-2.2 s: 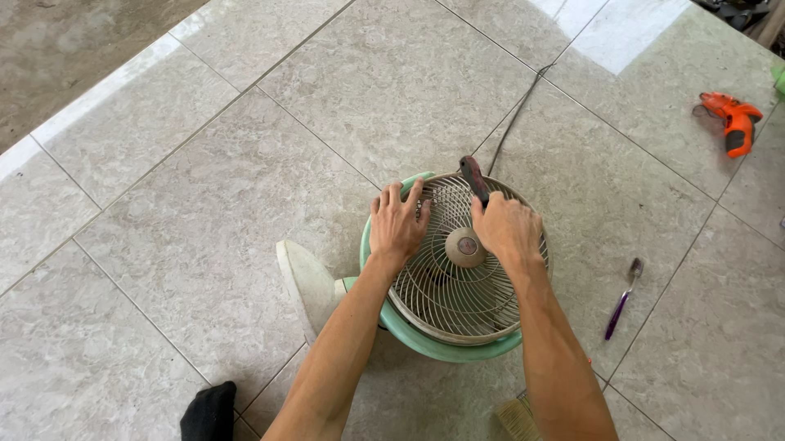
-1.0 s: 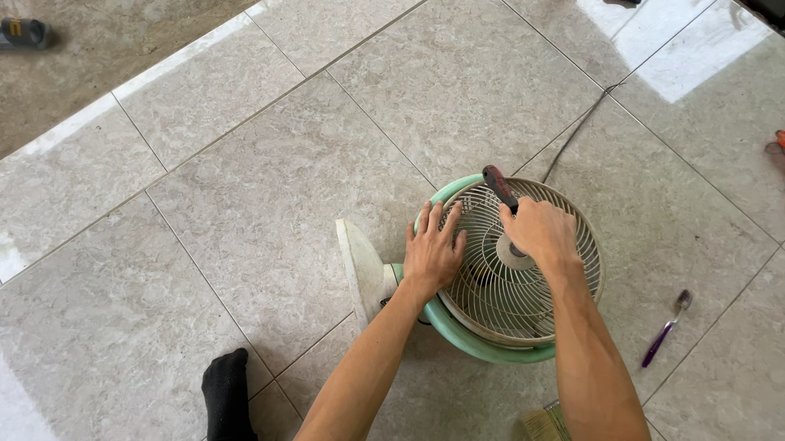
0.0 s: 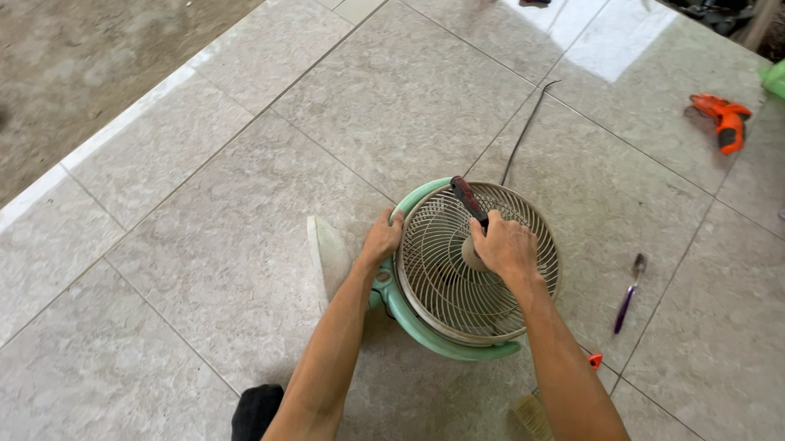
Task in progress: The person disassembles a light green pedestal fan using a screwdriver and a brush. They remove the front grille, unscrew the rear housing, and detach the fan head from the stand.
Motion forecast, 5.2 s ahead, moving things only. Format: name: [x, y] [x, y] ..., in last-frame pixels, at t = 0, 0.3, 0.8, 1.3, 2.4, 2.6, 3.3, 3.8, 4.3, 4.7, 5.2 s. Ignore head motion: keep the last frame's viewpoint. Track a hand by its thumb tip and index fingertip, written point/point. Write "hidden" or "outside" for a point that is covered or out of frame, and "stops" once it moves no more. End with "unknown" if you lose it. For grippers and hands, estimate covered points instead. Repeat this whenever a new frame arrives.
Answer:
light green pedestal fan: [460, 267] [452, 262] [449, 256] [449, 259] [451, 259] [453, 259] [455, 260] [457, 252] [453, 257] [464, 244] [463, 238]
screwdriver with red and black handle: [475, 208] [490, 215] [492, 222] [488, 192] [457, 210] [453, 199] [457, 211] [444, 198] [454, 204] [475, 202] [464, 183]
left hand: [399, 210]/[394, 208] [419, 191]/[414, 189] [453, 203]/[445, 178] [452, 208]/[443, 182] [428, 229]/[412, 193] [426, 229]/[413, 195] [420, 248]/[412, 206] [416, 264]/[405, 214] [413, 256]/[408, 211] [428, 224]/[430, 185] [431, 216]/[430, 168]
right hand: [472, 222]/[490, 228] [484, 224]/[498, 239] [485, 232]/[498, 249] [482, 201]/[495, 217] [453, 218]/[470, 231] [451, 211]/[463, 224] [456, 220]/[475, 229] [444, 215]/[457, 228] [453, 216]/[469, 230] [472, 217]/[486, 233] [459, 200]/[471, 213]

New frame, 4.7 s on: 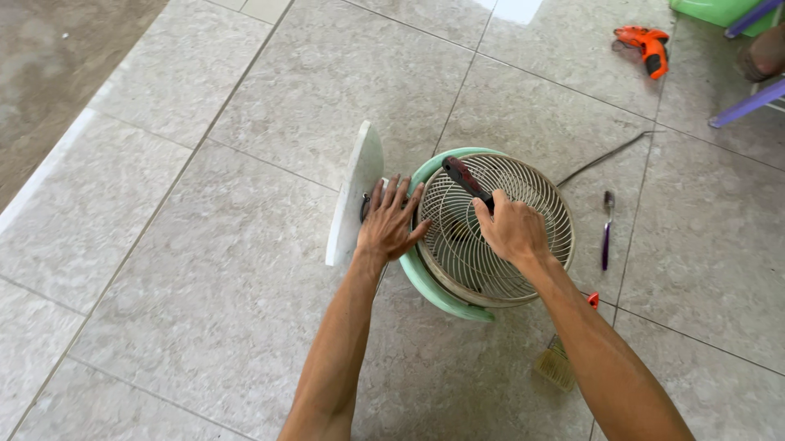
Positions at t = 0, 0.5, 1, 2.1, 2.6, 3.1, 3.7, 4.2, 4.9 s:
light green pedestal fan: [472, 230] [471, 226] [468, 223] [471, 219] [473, 214] [480, 206] [481, 205] [478, 195] [480, 191]
screwdriver with red and black handle: [475, 187] [457, 171] [454, 191] [451, 211] [461, 212] [475, 172] [455, 201] [469, 192] [453, 203]
left hand: [431, 221]/[421, 181] [433, 213]/[417, 165] [434, 218]/[410, 170] [445, 244]/[412, 180] [436, 233]/[420, 161] [444, 233]/[401, 209] [444, 230]/[415, 209] [433, 203]/[399, 182] [422, 196]/[403, 180]
right hand: [477, 203]/[493, 214] [459, 190]/[472, 199] [454, 203]/[473, 212] [454, 226]/[471, 235] [465, 228]/[477, 239] [474, 190]/[480, 201] [458, 213]/[474, 222] [471, 210]/[486, 213] [456, 221]/[469, 230]

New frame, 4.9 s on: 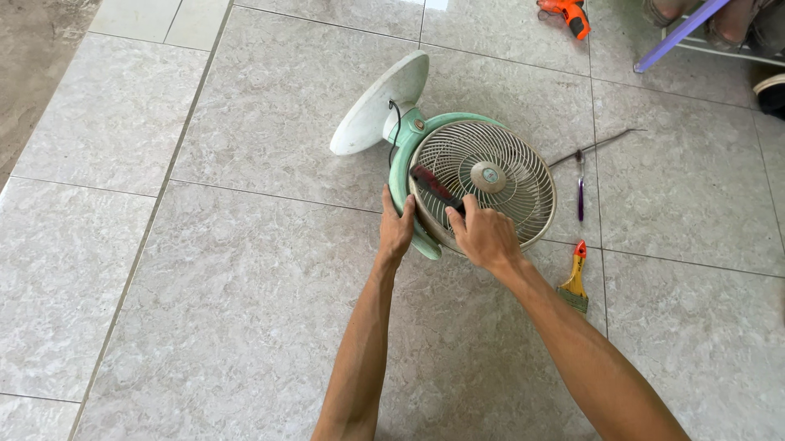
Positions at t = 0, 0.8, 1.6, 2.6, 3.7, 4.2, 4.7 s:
light green pedestal fan: [462, 179] [480, 169] [485, 152] [483, 149] stops
screwdriver with red and black handle: [444, 195] [497, 212] [533, 217] [601, 189] [611, 175] [592, 171] [620, 159]
left hand: [409, 195]/[384, 183] [437, 195]/[407, 193] [484, 197]/[426, 194] [518, 235]/[533, 175] [545, 220]/[554, 159] [540, 216]/[553, 162] [552, 215]/[549, 176]
right hand: [451, 212]/[464, 218] [500, 228]/[509, 235] [530, 235]/[539, 232] [605, 207]/[613, 210] [606, 188]/[609, 187] [592, 188]/[595, 185] [617, 175]/[619, 176]

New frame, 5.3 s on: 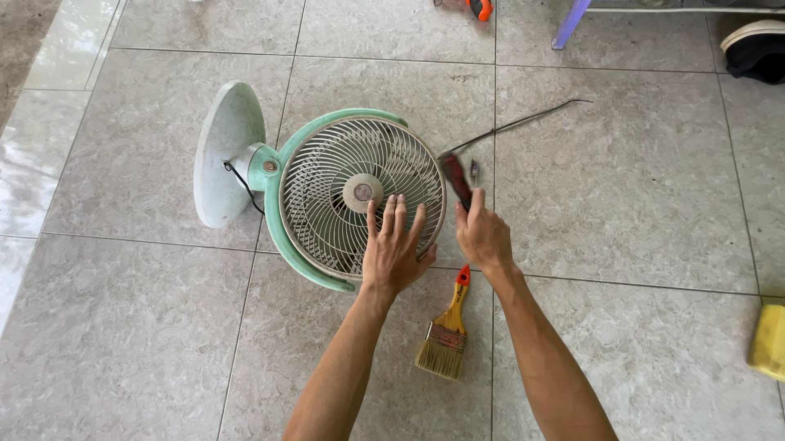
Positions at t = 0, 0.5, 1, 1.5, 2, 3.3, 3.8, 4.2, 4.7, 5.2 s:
light green pedestal fan: [340, 195] [342, 193] [340, 194] [339, 191] [340, 192] [331, 190] [331, 190] [331, 190] [331, 190] [318, 205]
screwdriver with red and black handle: [460, 186] [489, 230] [469, 219] [449, 182] [455, 213] [543, 290] [539, 289] [561, 314] stops
yellow paintbrush with orange tip: [448, 328] [448, 328] [448, 328] [448, 328] [448, 328] [449, 322] [451, 278] [464, 300] stops
left hand: [434, 248]/[419, 204] [433, 261]/[425, 202] [430, 265]/[424, 205] [427, 262]/[421, 206] [425, 268]/[422, 205] [462, 303]/[469, 262] [474, 287]/[503, 265] [435, 291]/[463, 258] [319, 288]/[345, 236] [315, 275]/[332, 236]
right hand: [458, 203]/[468, 203] [476, 243]/[488, 241] [471, 241]/[477, 236] [454, 201]/[464, 195] [459, 237]/[469, 232] [545, 311]/[562, 300] [540, 305]/[560, 285] [457, 285]/[471, 260] [387, 270]/[362, 240] [368, 280]/[346, 244]

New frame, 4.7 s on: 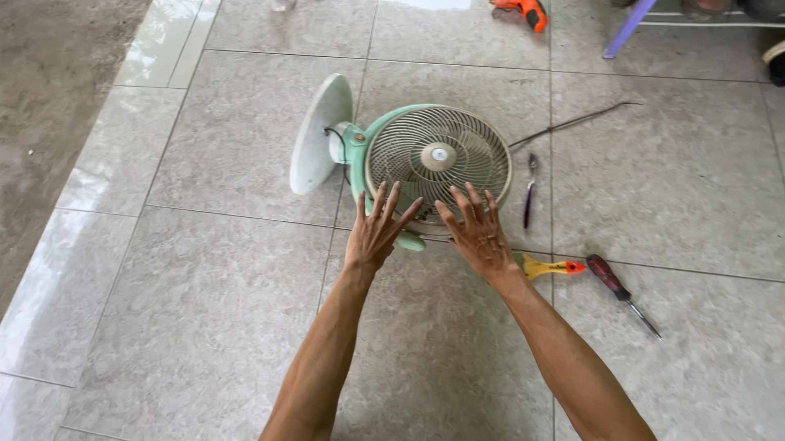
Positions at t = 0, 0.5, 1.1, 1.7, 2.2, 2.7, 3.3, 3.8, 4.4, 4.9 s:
light green pedestal fan: [417, 165] [404, 165] [367, 211] [363, 241] [393, 228] [416, 208] [423, 209] [418, 225] stops
screwdriver with red and black handle: [617, 289] [617, 289] [617, 289] [617, 289] [617, 289] [617, 289] [617, 289] [573, 265] [575, 263] [537, 250]
left hand: [390, 248]/[421, 199] [386, 237]/[409, 198] [356, 251]/[380, 200] [373, 217]/[378, 163] [432, 177]/[422, 140] [457, 181]/[446, 160] [467, 184]/[458, 166] [533, 232]/[532, 216] [557, 258]/[587, 231] [537, 257]/[533, 240]
right hand: [454, 235]/[438, 202] [434, 244]/[423, 205] [392, 273]/[392, 214] [391, 219]/[423, 181] [479, 176]/[488, 182] [517, 196]/[507, 197] [505, 207]/[514, 207] [584, 258]/[599, 246] [602, 284]/[602, 279] [561, 260]/[566, 252]

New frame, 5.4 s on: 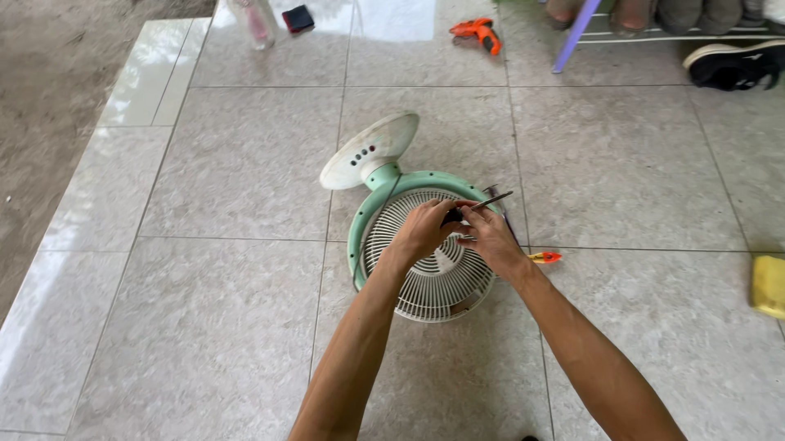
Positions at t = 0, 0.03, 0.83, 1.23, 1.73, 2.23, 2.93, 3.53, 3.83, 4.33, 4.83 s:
light green pedestal fan: [418, 240] [418, 240] [419, 221] [417, 226] [415, 240] [412, 237] [413, 231] [419, 237] [431, 246] [434, 251] [438, 249]
screwdriver with red and black handle: [467, 211] [466, 209] [440, 222] [442, 223] [420, 234] [394, 245] [399, 243] [407, 241] [419, 258] [435, 270] [480, 243]
left hand: [457, 223]/[454, 210] [455, 222]/[453, 209] [401, 169]/[394, 172] [388, 167]/[389, 171] [358, 213]/[359, 216] [340, 209]/[341, 214] [356, 216]/[350, 220] [367, 237]/[354, 220] [378, 264]/[361, 244] [371, 193]/[374, 185] [412, 208]/[417, 189]
right hand: [468, 209]/[459, 207] [461, 207]/[450, 208] [427, 182]/[422, 199] [427, 184]/[424, 201] [398, 204]/[399, 220] [358, 229]/[362, 233] [359, 223]/[360, 225] [369, 213]/[370, 216] [380, 229]/[382, 231] [400, 236]/[398, 241] [451, 215]/[452, 209]

